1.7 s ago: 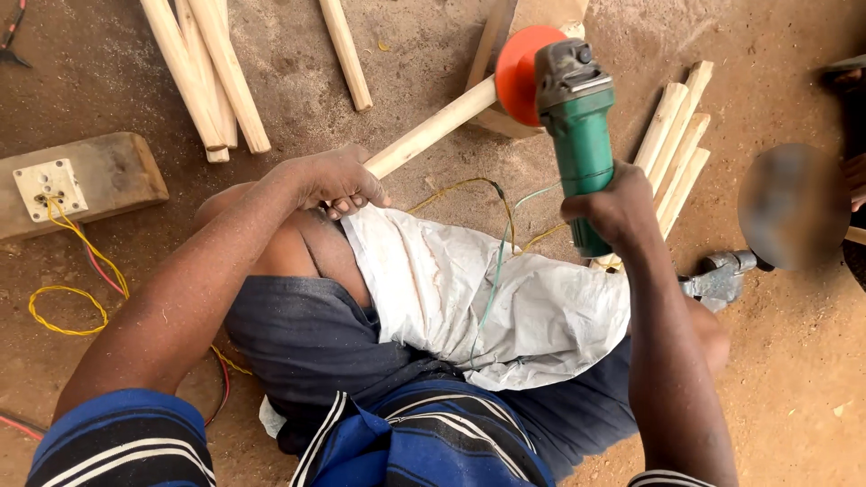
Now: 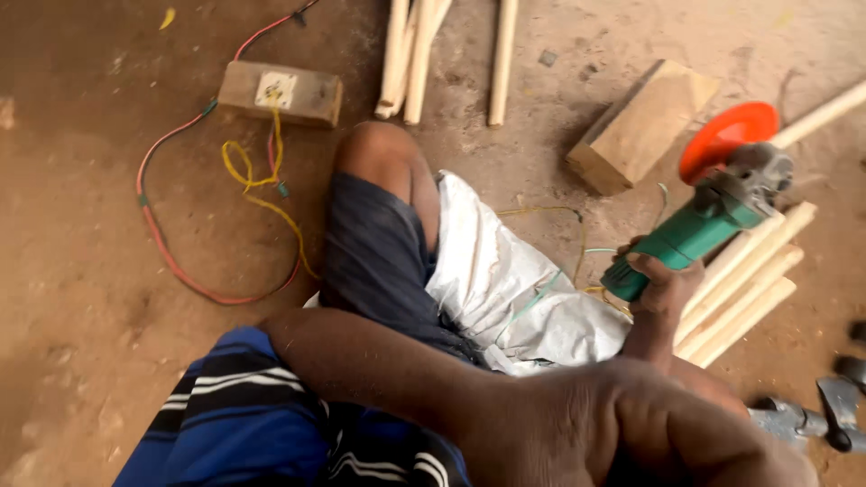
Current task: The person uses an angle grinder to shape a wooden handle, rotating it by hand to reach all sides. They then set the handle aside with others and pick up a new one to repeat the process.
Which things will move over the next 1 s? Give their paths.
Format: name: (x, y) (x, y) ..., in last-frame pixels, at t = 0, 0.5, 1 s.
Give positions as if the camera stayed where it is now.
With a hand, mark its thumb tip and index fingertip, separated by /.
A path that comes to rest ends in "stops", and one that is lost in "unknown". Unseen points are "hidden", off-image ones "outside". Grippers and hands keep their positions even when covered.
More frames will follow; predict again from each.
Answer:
green angle grinder with orange disc: (704, 219) (677, 255) (669, 245)
yellow power wire: (262, 179) (262, 179) (263, 197)
right hand: (629, 267)/(634, 246) (635, 288)/(642, 273) (618, 288)/(626, 271)

